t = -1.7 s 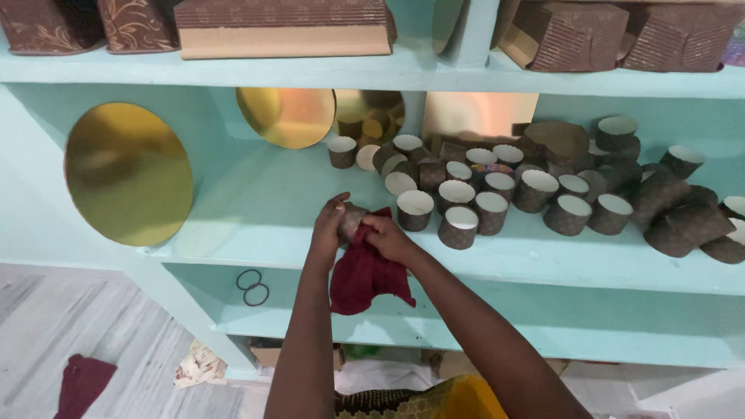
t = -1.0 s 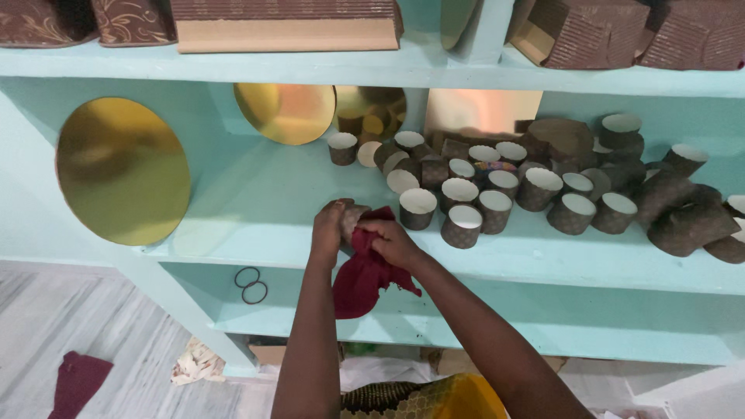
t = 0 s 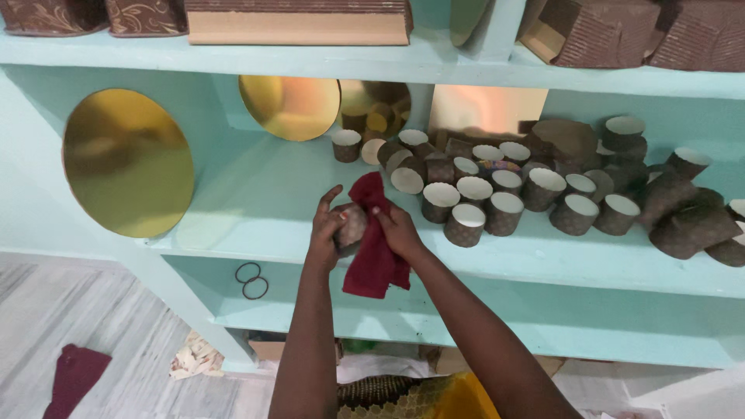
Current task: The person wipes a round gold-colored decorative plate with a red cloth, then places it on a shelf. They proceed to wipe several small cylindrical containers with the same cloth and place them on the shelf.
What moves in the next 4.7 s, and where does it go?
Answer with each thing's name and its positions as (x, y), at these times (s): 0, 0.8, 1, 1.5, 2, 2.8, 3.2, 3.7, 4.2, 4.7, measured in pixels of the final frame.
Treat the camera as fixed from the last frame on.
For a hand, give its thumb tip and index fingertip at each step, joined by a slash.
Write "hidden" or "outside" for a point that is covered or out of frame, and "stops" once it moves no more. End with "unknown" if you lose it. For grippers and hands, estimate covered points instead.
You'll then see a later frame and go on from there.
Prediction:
dark red cloth: (374, 244) (372, 256) (368, 265) (368, 272) (374, 257) (381, 245) (379, 246) (386, 243) (377, 249) (382, 252)
brown paper baking cup: (349, 226) (345, 207) (346, 220) (358, 222) (351, 217) (351, 210) (353, 210) (366, 227) (356, 230) (362, 231)
left hand: (343, 218)/(341, 187) (327, 198)/(324, 188) (334, 199)/(347, 195) (346, 201)/(352, 200) (343, 199)/(339, 191) (371, 219)/(324, 186) (373, 219)/(333, 179) (362, 216)/(353, 205) (346, 209)/(351, 203) (348, 201)/(363, 207)
right hand: (373, 207)/(369, 200) (378, 213)/(376, 205) (370, 236)/(361, 224) (370, 247)/(364, 239) (380, 230)/(374, 219) (371, 233)/(369, 190) (370, 231)/(372, 188) (390, 215)/(388, 208) (373, 225)/(371, 216) (376, 228)/(378, 198)

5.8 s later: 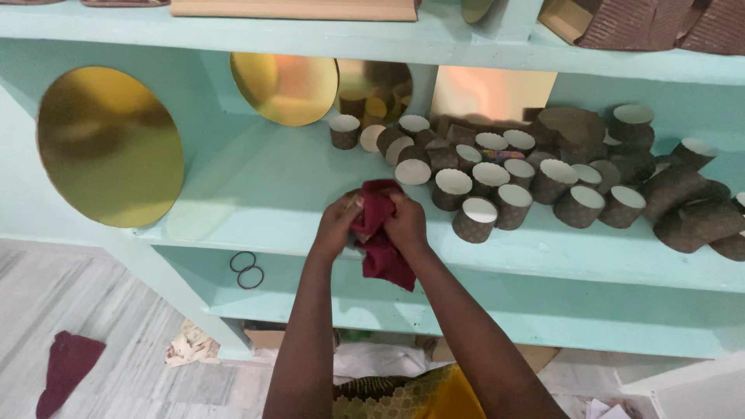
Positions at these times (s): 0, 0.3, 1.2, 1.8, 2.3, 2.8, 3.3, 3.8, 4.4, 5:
dark red cloth: (381, 239) (385, 246) (381, 232) (354, 220) (378, 226) (394, 218) (394, 209) (393, 233) (399, 202) (390, 211)
brown paper baking cup: (359, 219) (363, 215) (350, 219) (298, 211) (332, 200) (349, 208) (350, 208) (357, 217) (351, 202) (349, 211)
left hand: (356, 200)/(364, 191) (350, 213)/(355, 182) (331, 194)/(354, 198) (295, 194)/(318, 182) (311, 188)/(326, 178) (332, 189)/(347, 185) (331, 189)/(346, 184) (349, 202)/(356, 190) (345, 207)/(338, 174) (368, 203)/(328, 167)
right hand: (385, 207)/(381, 190) (381, 205)/(378, 190) (417, 186)/(383, 183) (404, 181)/(390, 183) (360, 188)/(356, 182) (355, 242)/(362, 230) (412, 189)/(393, 184) (379, 204)/(375, 187) (405, 183)/(403, 188) (370, 204)/(366, 186)

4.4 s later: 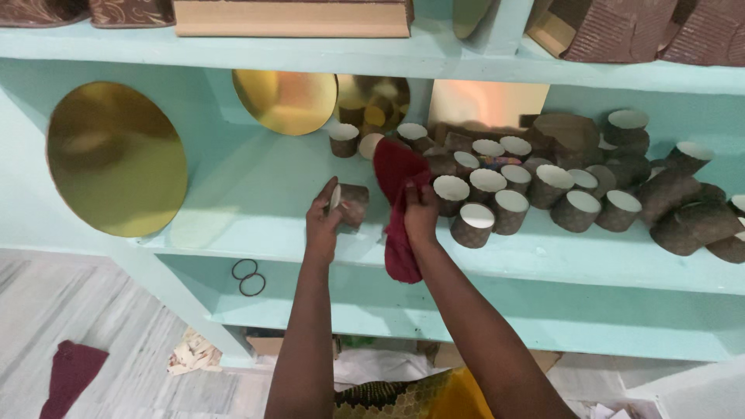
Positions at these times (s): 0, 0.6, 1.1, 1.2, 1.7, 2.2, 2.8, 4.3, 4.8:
dark red cloth: (398, 204) (388, 213) (384, 214) (384, 215) (396, 232) (386, 223) (390, 232) (397, 234) (389, 222)
brown paper baking cup: (349, 204) (348, 213) (352, 215) (353, 215) (357, 217) (349, 209) (357, 210) (354, 218) (342, 210)
left hand: (344, 209)/(337, 177) (367, 205)/(326, 170) (372, 211)/(327, 166) (368, 212)/(320, 172) (350, 207)/(340, 183) (360, 203)/(347, 186) (361, 207)/(354, 191) (341, 212)/(340, 189) (318, 187)/(335, 189)
right hand: (404, 185)/(401, 189) (368, 206)/(364, 188) (360, 219)/(356, 203) (369, 205)/(365, 193) (376, 199)/(370, 194) (371, 201)/(363, 183) (378, 193)/(371, 193) (372, 210)/(376, 204) (354, 232)/(356, 210)

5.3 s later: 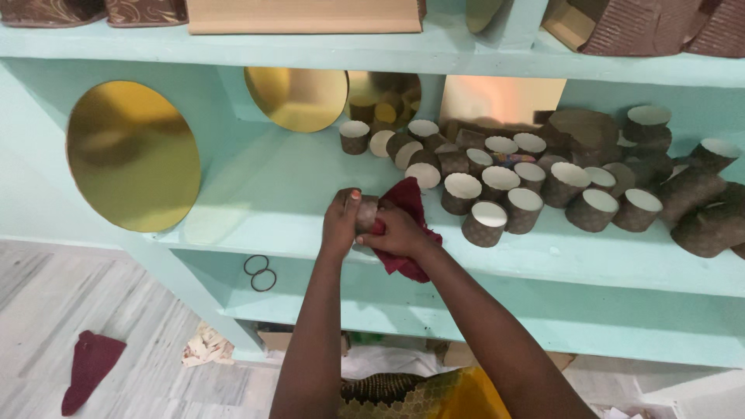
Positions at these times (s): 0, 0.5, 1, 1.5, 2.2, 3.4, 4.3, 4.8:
brown paper baking cup: (367, 215) (357, 209) (357, 216) (376, 215) (316, 198) (198, 224) stops
brown paper baking cup: (484, 223) (484, 223) (484, 223) (484, 223) (484, 223) (484, 223) (505, 222) (358, 185)
left hand: (357, 192)/(357, 190) (342, 188)/(341, 186) (346, 200)/(357, 188) (367, 212)/(373, 198) (331, 198)/(293, 183) (229, 226)/(163, 233) (513, 234)/(511, 200) (335, 174)/(346, 163)
right hand: (360, 244)/(363, 220) (365, 229)/(365, 220) (380, 212)/(379, 192) (393, 205)/(388, 193) (384, 206)/(389, 195) (382, 209)/(387, 198) (376, 216)/(383, 212) (399, 197)/(396, 189)

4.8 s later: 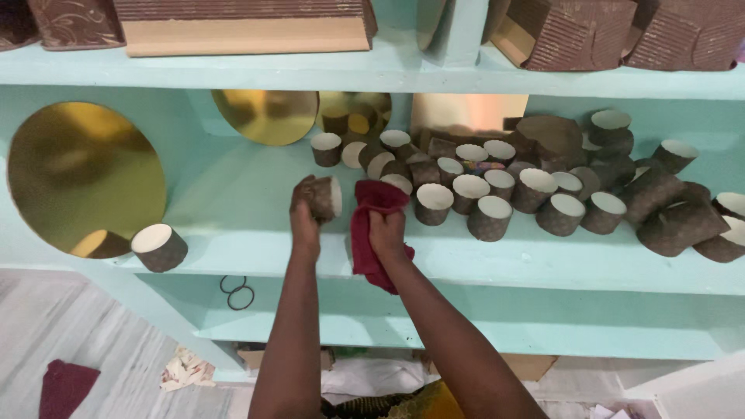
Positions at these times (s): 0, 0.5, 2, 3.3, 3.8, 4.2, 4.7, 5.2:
dark red cloth: (370, 233) (363, 248) (362, 241) (363, 242) (371, 234) (378, 238) stops
brown paper baking cup: (325, 198) (349, 208) (343, 207) (347, 206) (351, 221) (358, 213) (359, 211) (350, 213)
left hand: (301, 188)/(313, 176) (334, 192)/(346, 187) (323, 192)/(341, 187) (333, 194)/(335, 188) (338, 199)/(345, 198) (345, 200)/(354, 192) (348, 207)/(353, 194) (340, 203)/(343, 188)
right hand: (369, 208)/(366, 200) (354, 223)/(351, 208) (353, 230)/(352, 210) (356, 230)/(352, 217) (366, 215)/(364, 199) (374, 212)/(372, 198) (376, 208)/(375, 197) (368, 212)/(370, 199)

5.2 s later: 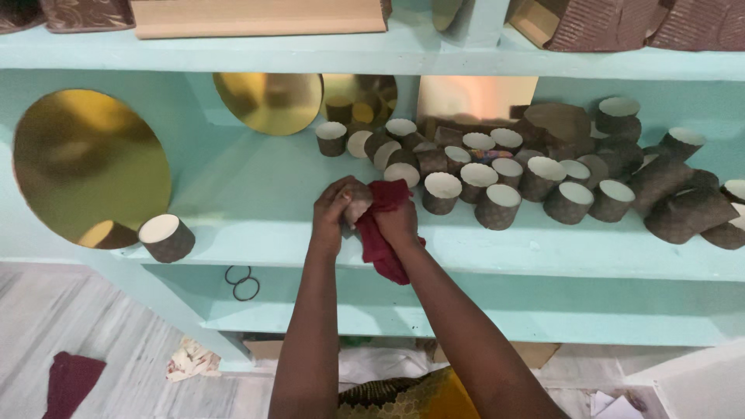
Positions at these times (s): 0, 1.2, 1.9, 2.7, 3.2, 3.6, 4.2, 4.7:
dark red cloth: (382, 233) (395, 215) (380, 227) (387, 230) stops
left hand: (347, 192)/(349, 177) (368, 189)/(332, 163) (353, 202)/(344, 169) (360, 190)/(362, 186) (369, 197)/(355, 183) (356, 192)/(358, 177) (353, 189)/(352, 180) (368, 195)/(360, 181)
right hand: (374, 202)/(375, 189) (411, 186)/(411, 177) (376, 197)/(368, 198) (388, 189)/(379, 185) (387, 191)/(377, 188) (380, 195)/(377, 186) (377, 192)/(373, 188) (391, 189)/(392, 179)

